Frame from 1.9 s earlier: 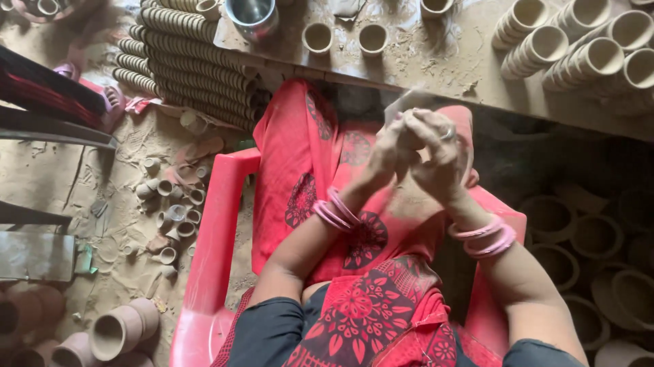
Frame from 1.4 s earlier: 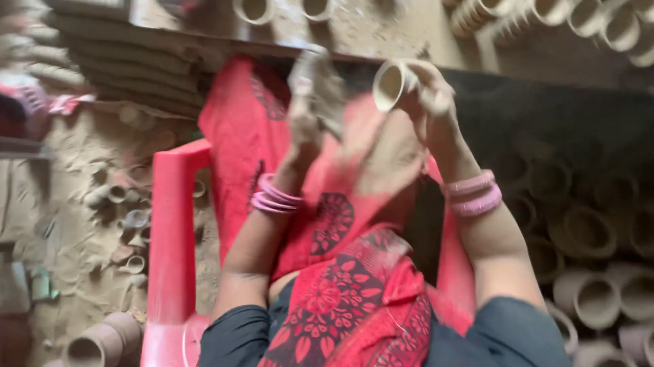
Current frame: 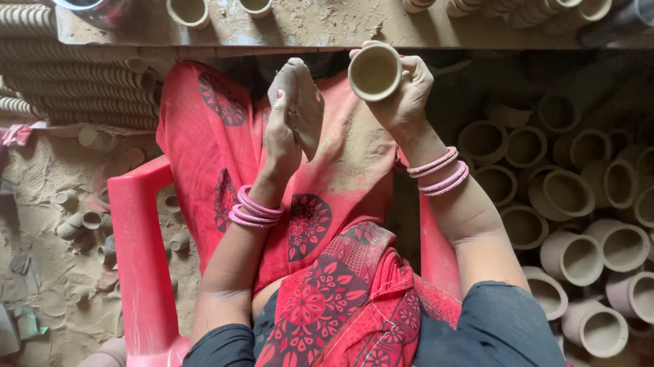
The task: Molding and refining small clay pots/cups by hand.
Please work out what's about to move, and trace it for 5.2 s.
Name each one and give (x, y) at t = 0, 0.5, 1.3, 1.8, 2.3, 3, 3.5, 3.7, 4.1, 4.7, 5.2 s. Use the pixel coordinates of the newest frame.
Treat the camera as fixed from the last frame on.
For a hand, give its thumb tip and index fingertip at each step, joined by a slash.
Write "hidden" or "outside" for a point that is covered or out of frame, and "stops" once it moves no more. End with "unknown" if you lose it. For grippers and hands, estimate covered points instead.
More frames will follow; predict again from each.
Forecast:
small clay cup: (375, 72) (379, 72) hidden hidden hidden hidden hidden hidden hidden hidden (321, 111)
dusty piece of sandpaper: (301, 104) (291, 87) (296, 116) (329, 90) (326, 111) (321, 112) (322, 129) (322, 136) (312, 120) (298, 130) (314, 143)
left hand: (280, 92)/(291, 66) (301, 94)/(295, 60) (361, 126)/(348, 79) (347, 120)/(338, 66) (349, 122)/(328, 71) (338, 115)/(303, 66) (326, 105)/(319, 69) (304, 90)/(314, 70) (361, 127)/(360, 90) (345, 118)/(338, 77) (298, 83)/(312, 65)
right hand: (397, 58)/(371, 45) (404, 38)/(365, 54) (346, 102)/(328, 86) (340, 105)/(326, 97) (333, 107)/(326, 115) (331, 109)/(326, 110) (328, 109)/(320, 115) (317, 113)/(324, 114) (325, 113)/(325, 109) (322, 118)/(325, 112) (306, 133)/(319, 123)

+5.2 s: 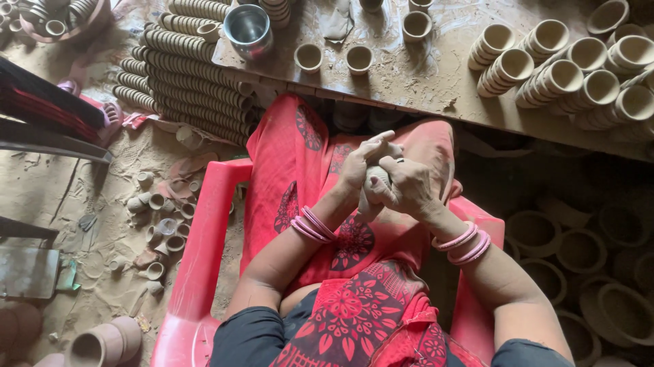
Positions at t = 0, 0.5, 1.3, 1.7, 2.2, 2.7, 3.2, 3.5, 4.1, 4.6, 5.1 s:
small clay cup: (388, 163) (407, 142) (440, 107) (436, 120) (435, 156) (435, 150) (442, 148) (441, 148) (419, 163) (418, 150) (416, 137)
dusty piece of sandpaper: (372, 189) (375, 169) (330, 125) (338, 130) (357, 149) (359, 155) (363, 155) (362, 155) (398, 152) (386, 153) (380, 157)
left hand: (375, 138)/(389, 129) (382, 130)/(389, 113) (363, 127)/(380, 115) (368, 130)/(372, 110) (346, 133)/(356, 116) (349, 136)/(361, 120) (351, 135)/(365, 122) (350, 135)/(365, 122) (417, 167)/(421, 133) (420, 188)/(429, 157) (370, 143)/(383, 131)
right hand: (372, 176)/(383, 172) (370, 177)/(370, 170) (428, 117)/(450, 92) (422, 126)/(443, 102) (460, 139)/(427, 139) (460, 130)/(424, 135) (464, 128)/(430, 132) (463, 127)/(432, 133) (434, 141)/(414, 146) (417, 150)/(417, 147) (441, 128)/(426, 122)

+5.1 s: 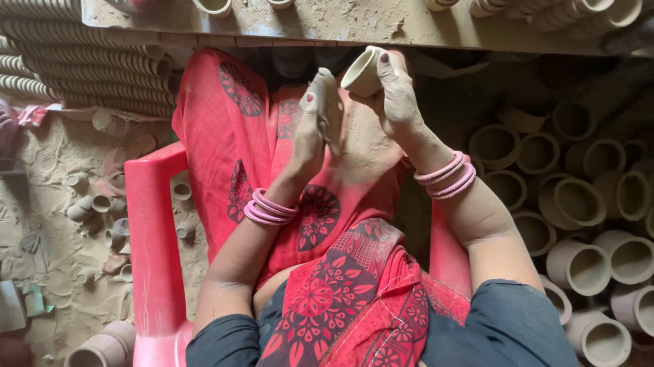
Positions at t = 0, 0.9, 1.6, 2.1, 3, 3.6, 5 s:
small clay cup: (363, 73) (337, 85) (345, 76) (340, 80) (346, 78) (336, 89) (338, 86)
dusty piece of sandpaper: (327, 107) (312, 79) (310, 95) (311, 94) (306, 111) (318, 79) (308, 93)
left hand: (309, 95)/(324, 73) (310, 90)/(313, 60) (349, 108)/(341, 72) (338, 103)/(329, 68) (345, 110)/(340, 78) (319, 83)/(319, 60) (337, 106)/(328, 65)
right hand: (389, 56)/(371, 51) (341, 104)/(335, 85) (347, 93)/(344, 76) (343, 101)/(340, 96) (351, 96)/(345, 86) (340, 108)/(332, 95) (342, 101)/(335, 88)

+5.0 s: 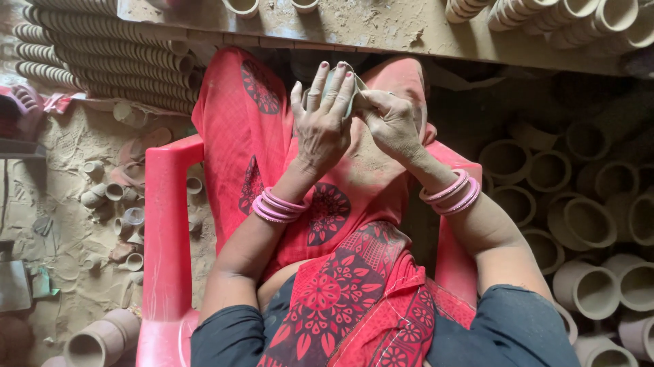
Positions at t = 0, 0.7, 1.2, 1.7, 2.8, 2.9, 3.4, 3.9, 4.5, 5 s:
dusty piece of sandpaper: (327, 98) (327, 86) (320, 103) (318, 90) (317, 95) (322, 97) (326, 91) (316, 94) (306, 97) (325, 100)
left hand: (353, 112)/(348, 73) (323, 91)/(325, 67) (361, 121)/(364, 85) (347, 101)/(340, 62) (347, 100)/(336, 60) (368, 115)/(363, 77) (363, 107)/(358, 69) (355, 99)/(347, 63) (294, 80)/(304, 59) (360, 115)/(354, 77)
right hand: (358, 108)/(353, 95) (355, 117)/(350, 101) (362, 104)/(355, 93) (358, 106)/(352, 91) (353, 106)/(348, 94) (374, 100)/(363, 87) (367, 97)/(357, 84) (358, 105)/(354, 94) stops

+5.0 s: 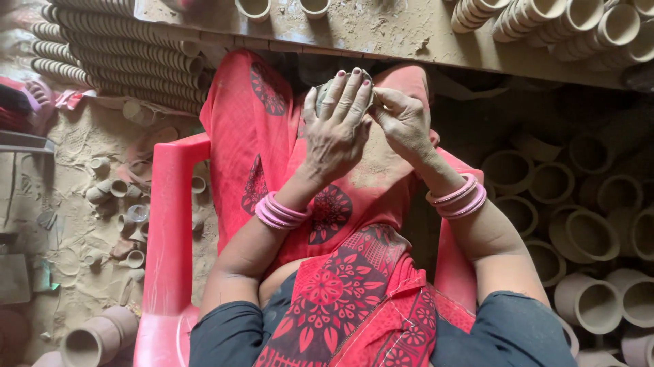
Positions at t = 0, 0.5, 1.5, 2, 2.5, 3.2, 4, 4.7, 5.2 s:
small clay cup: (368, 96) (355, 97) (359, 96) (364, 100) (368, 102) (366, 101) (367, 94) (354, 100) (343, 115)
dusty piece of sandpaper: (333, 98) (330, 98) (316, 93) (341, 109) (329, 110) (318, 113) (327, 116) (322, 109) (333, 134)
left hand: (367, 115)/(363, 77) (324, 87)/(322, 57) (303, 86)/(309, 66) (335, 97)/(350, 74) (366, 123)/(363, 85) (357, 110)/(356, 77) (362, 124)/(361, 90) (316, 101)/(324, 77) (320, 90)/(348, 76)
right hand: (369, 107)/(365, 91) (366, 114)/(361, 97) (374, 119)/(369, 105) (369, 118)/(363, 104) (368, 114)/(364, 100) (365, 118)/(359, 107) (372, 111)/(365, 99) (362, 120)/(358, 105) (343, 133)/(355, 91)

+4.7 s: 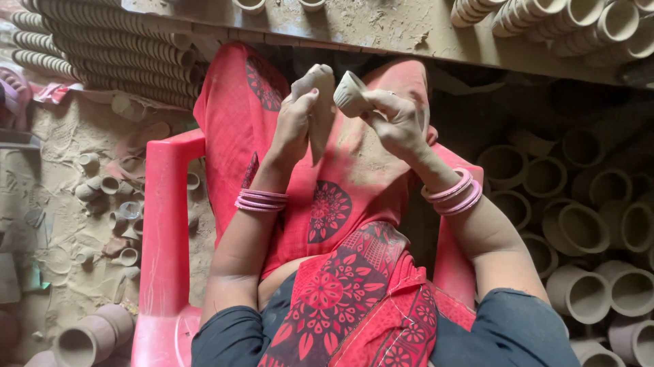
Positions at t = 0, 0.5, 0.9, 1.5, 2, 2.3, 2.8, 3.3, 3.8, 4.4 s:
small clay cup: (352, 95) (340, 111) (356, 99) (369, 85) (381, 80) (385, 80) (380, 90) (380, 86) (373, 94) (381, 94)
dusty piece of sandpaper: (319, 104) (330, 130) (329, 117) (334, 118) (337, 116) (340, 112) (325, 105) (333, 104) (341, 87) (314, 96)
left hand: (313, 97)/(320, 71) (317, 85)/(345, 71) (308, 85)/(331, 71) (308, 87)/(331, 75) (316, 92)/(342, 76) (338, 101)/(351, 75) (366, 124)/(359, 80) (375, 132)/(375, 90) (363, 117)/(361, 76) (302, 87)/(311, 55)
right hand: (360, 116)/(355, 100) (340, 129)/(353, 86) (348, 126)/(370, 75) (355, 111)/(386, 58) (359, 108)/(387, 58) (365, 106)/(390, 58) (359, 117)/(383, 65) (368, 104)/(384, 64) (354, 122)/(368, 73) (355, 124)/(384, 71)

